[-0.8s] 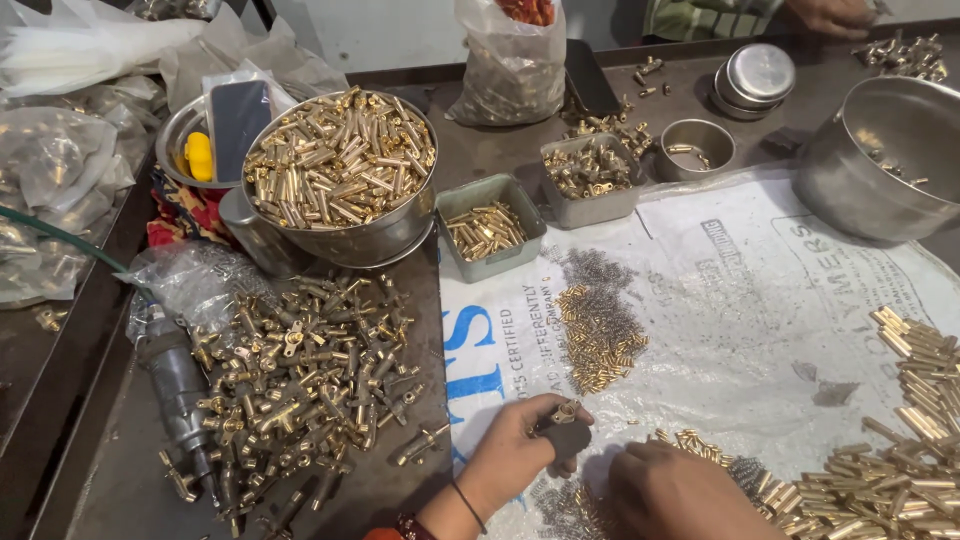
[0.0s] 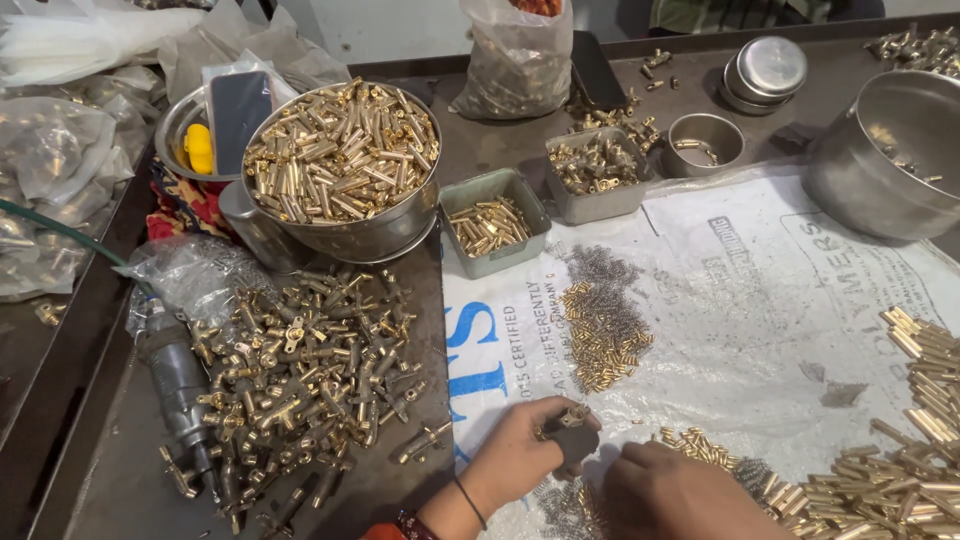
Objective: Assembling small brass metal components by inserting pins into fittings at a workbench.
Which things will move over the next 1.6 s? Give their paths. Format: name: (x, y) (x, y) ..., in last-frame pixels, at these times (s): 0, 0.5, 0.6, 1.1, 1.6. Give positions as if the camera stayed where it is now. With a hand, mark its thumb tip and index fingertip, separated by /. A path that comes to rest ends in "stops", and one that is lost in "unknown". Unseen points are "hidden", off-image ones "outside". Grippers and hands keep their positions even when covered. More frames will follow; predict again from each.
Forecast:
right hand: (622, 522)/(617, 482) (694, 468)/(671, 430) (685, 467)/(668, 428) (671, 472)/(656, 432) (687, 492)/(672, 468)

